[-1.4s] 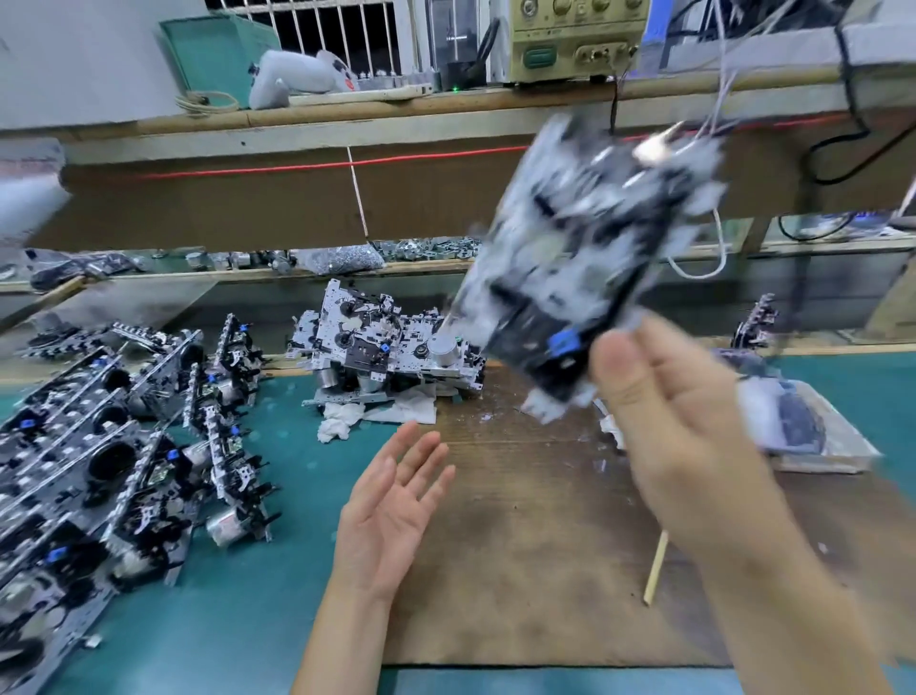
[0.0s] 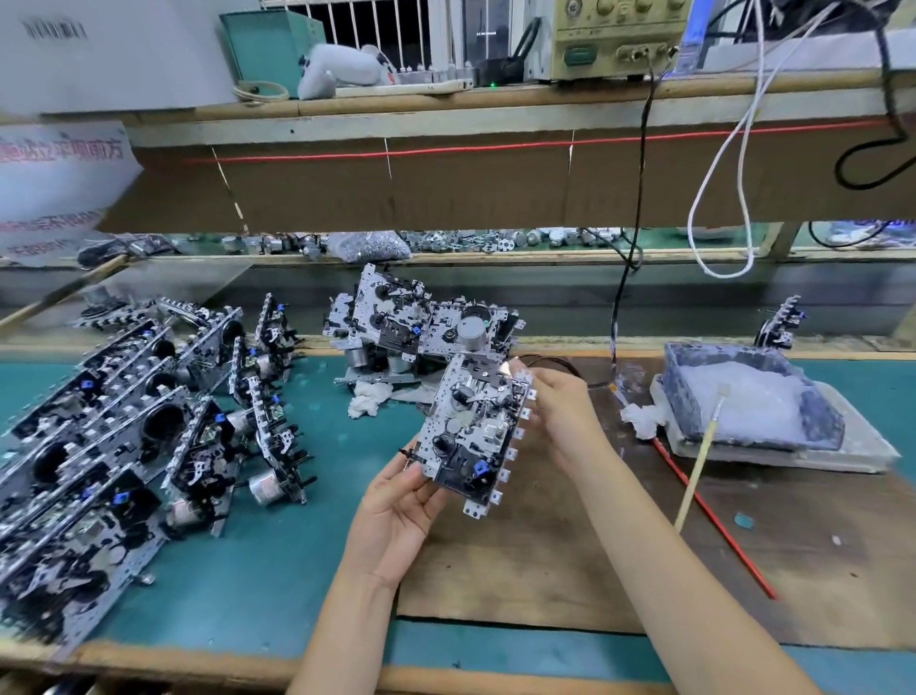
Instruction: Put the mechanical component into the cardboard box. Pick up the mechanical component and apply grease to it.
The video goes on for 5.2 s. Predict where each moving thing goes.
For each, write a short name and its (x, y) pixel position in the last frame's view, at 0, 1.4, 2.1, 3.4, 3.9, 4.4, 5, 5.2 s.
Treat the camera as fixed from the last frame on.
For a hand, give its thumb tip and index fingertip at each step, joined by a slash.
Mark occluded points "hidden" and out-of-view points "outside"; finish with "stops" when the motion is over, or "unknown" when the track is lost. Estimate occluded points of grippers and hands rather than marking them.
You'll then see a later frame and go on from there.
metal cassette mechanism: (474, 430) outside outside outside outside outside hidden hidden
metal cassette mechanism: (79, 559) (79, 559) (79, 559) (79, 559) (139, 513) (218, 531) (431, 422) (429, 421)
black power cable with connector: (627, 272) hidden hidden hidden hidden (613, 252) stops
right hand: (508, 357)/(495, 380) outside outside outside (127, 479)/(119, 467) (230, 412)/(212, 469) (462, 372)/(452, 383) (452, 365)/(455, 374)

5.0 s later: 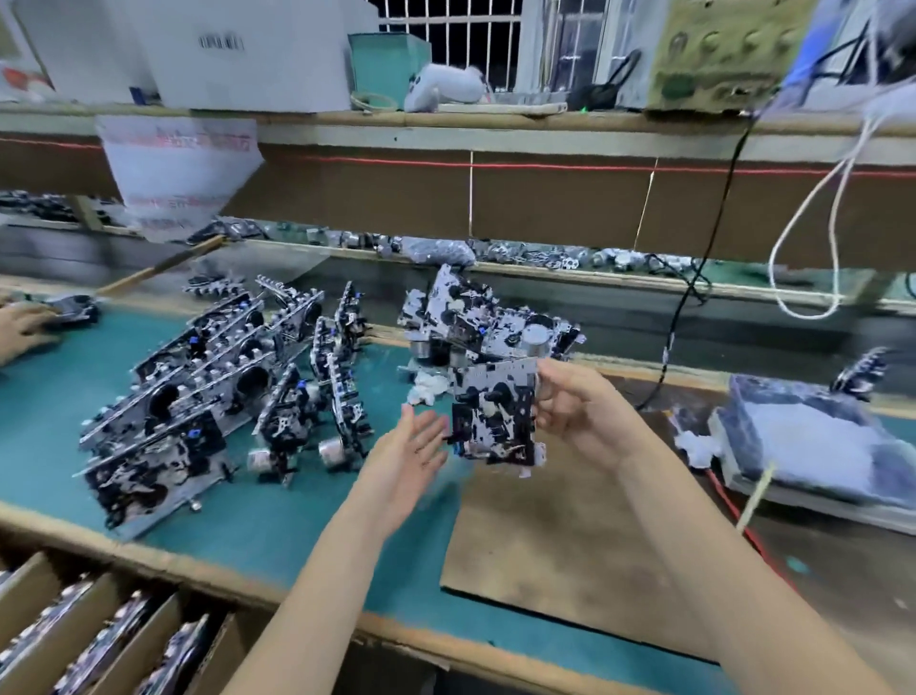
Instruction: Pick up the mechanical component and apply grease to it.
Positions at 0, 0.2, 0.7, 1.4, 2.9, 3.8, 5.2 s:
metal cassette mechanism: (495, 411) (489, 411) (485, 409) (478, 415) (483, 415) (469, 422) (499, 418)
wooden grease brush: (753, 502) (753, 502) (753, 502) (753, 502) (753, 502) (753, 502) (737, 521)
black power cable with connector: (694, 279) (694, 279) (682, 292) (680, 292) (679, 303) (688, 302) (688, 302)
left hand: (413, 410)/(440, 414) (461, 450)/(474, 435) (460, 434)/(469, 429) (439, 444)/(457, 431) (441, 441)/(463, 430) (444, 442)/(462, 429) (443, 439)/(470, 432)
right hand: (531, 369)/(522, 378) (519, 364)/(521, 372) (537, 385)/(542, 408) (538, 392)/(557, 425) (534, 391)/(571, 427) (466, 469)/(466, 350) (774, 507)/(725, 494)

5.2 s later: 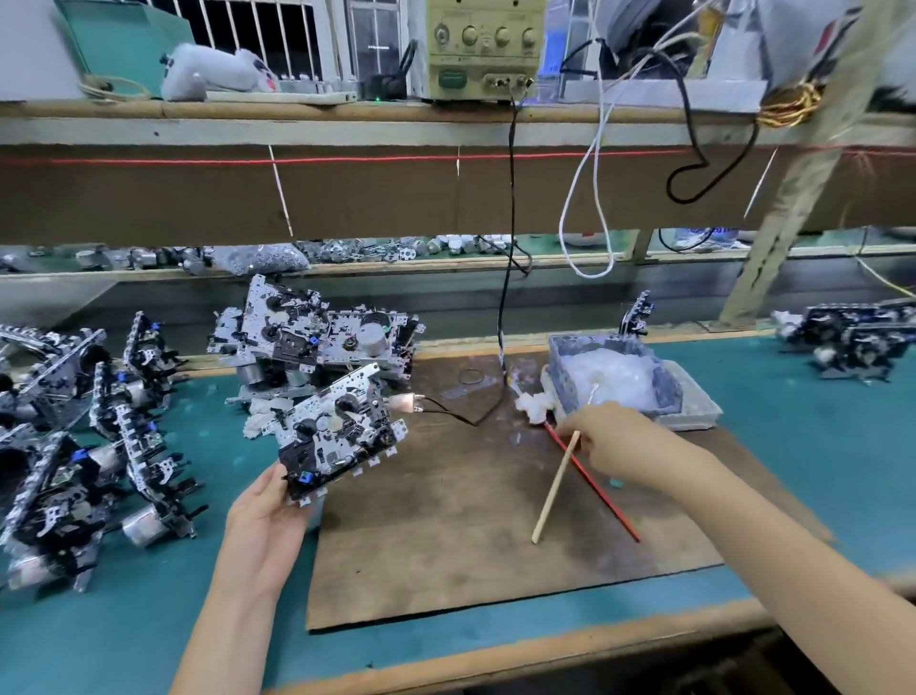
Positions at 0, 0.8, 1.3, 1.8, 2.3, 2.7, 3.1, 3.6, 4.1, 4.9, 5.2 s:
wooden grease brush: (564, 463) (563, 352) (403, 395) (388, 401) (385, 402) (341, 402) (336, 399) (367, 437) (362, 438) (355, 457) (354, 456)
right hand: (592, 440)/(558, 440) (543, 341)/(532, 346) (395, 392)/(382, 403) (384, 402)/(367, 404) (380, 399)/(366, 401) (352, 484)/(327, 385) (341, 488)/(325, 377) (346, 428)/(348, 428) (349, 432)/(344, 428) (361, 448)/(355, 441) (360, 446)/(356, 440)

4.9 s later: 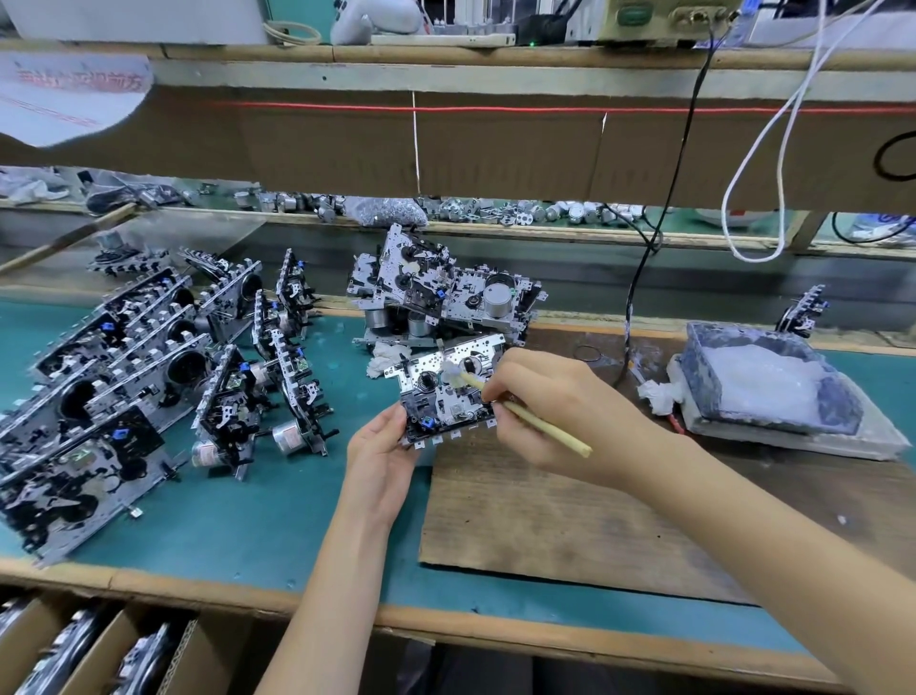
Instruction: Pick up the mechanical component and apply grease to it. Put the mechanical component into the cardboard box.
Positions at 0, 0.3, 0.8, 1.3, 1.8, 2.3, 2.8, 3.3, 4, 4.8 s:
metal cassette mechanism: (449, 390) (450, 390) (448, 389) (449, 390) (462, 392) (464, 393) (462, 383) (472, 360) hidden hidden
wooden grease brush: (521, 413) (521, 412) (523, 411) (519, 413) (676, 387) (710, 456) (691, 453) stops
left hand: (406, 409)/(425, 399) (405, 408)/(423, 398) (405, 408)/(424, 396) (406, 409)/(425, 397) (409, 409)/(434, 405) (410, 408)/(438, 406) (412, 406)/(431, 401) (429, 405)/(447, 387) unknown
right hand: (498, 405)/(491, 398) (498, 403)/(492, 396) (499, 404)/(493, 398) (499, 407)/(492, 399) (645, 373)/(663, 364) (695, 473)/(683, 448) (468, 428)/(482, 469) (443, 406)/(435, 405) unknown

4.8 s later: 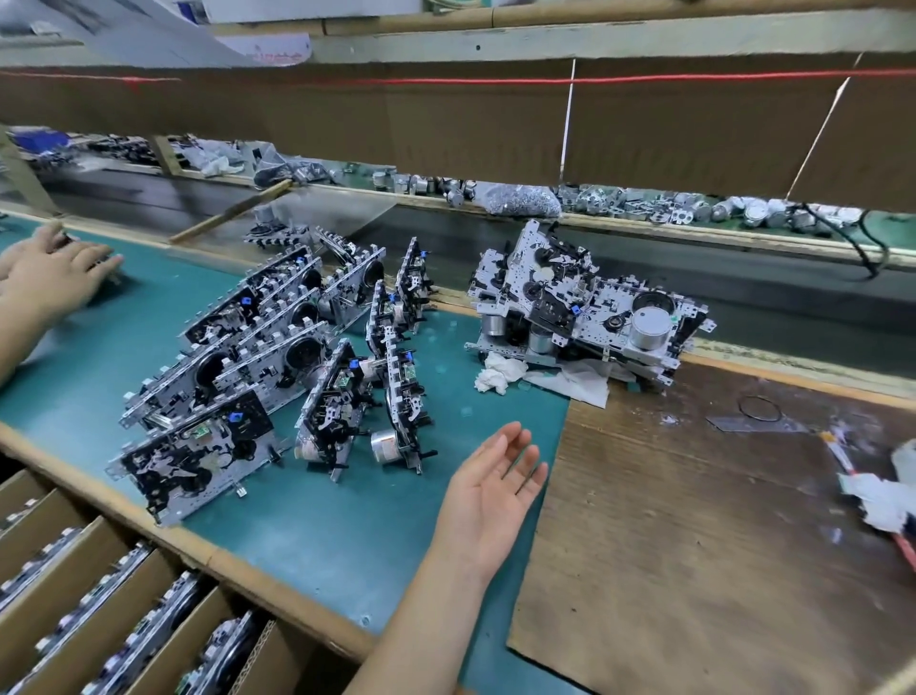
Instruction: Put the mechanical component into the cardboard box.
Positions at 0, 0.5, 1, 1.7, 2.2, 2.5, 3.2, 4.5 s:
metal cassette mechanism: hidden hidden hidden (566, 450) (577, 467) (553, 439) outside outside

